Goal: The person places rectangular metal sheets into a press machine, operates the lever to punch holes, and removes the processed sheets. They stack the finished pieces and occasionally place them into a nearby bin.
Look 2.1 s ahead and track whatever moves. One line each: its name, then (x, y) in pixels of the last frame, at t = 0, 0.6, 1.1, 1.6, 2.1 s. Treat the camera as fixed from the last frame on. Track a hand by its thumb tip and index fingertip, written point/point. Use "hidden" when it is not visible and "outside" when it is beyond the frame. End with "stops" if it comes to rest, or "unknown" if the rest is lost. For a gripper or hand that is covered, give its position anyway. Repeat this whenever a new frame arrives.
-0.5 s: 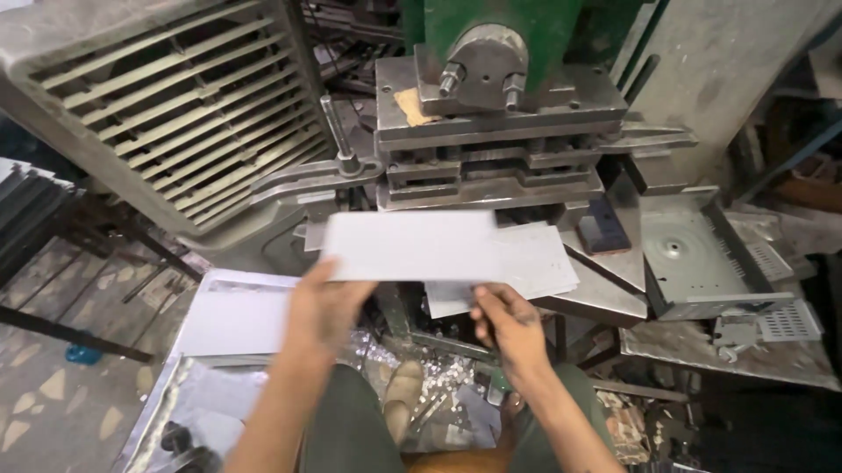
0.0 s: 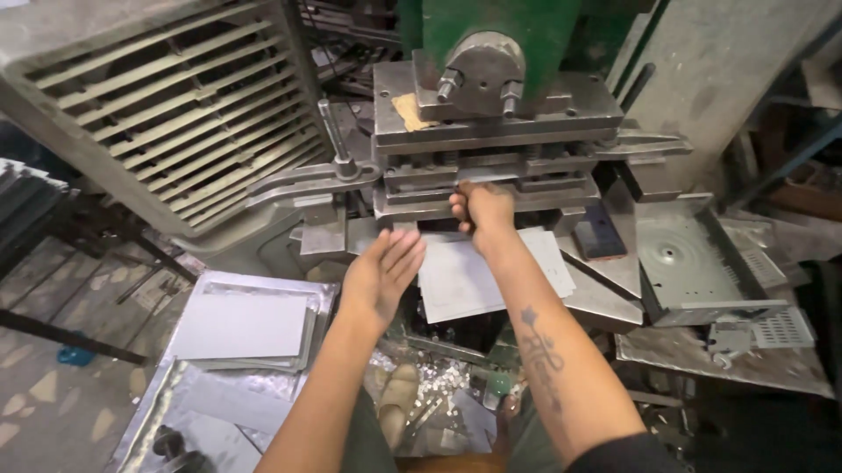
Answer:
rectangular metal sheet: (487, 176) (489, 177) (490, 179) (498, 236) (489, 274)
rectangular metal sheet: (242, 326) (242, 328) (248, 328) (278, 330) (413, 391)
left hand: (382, 229)/(400, 231) (272, 287)/(253, 295) (293, 352)/(276, 323) (116, 287)/(128, 290) (299, 337)/(261, 317)
right hand: (465, 185)/(463, 188) (487, 182)/(487, 185) (491, 180)/(485, 185) (501, 267)/(492, 272) (513, 340)/(496, 362)

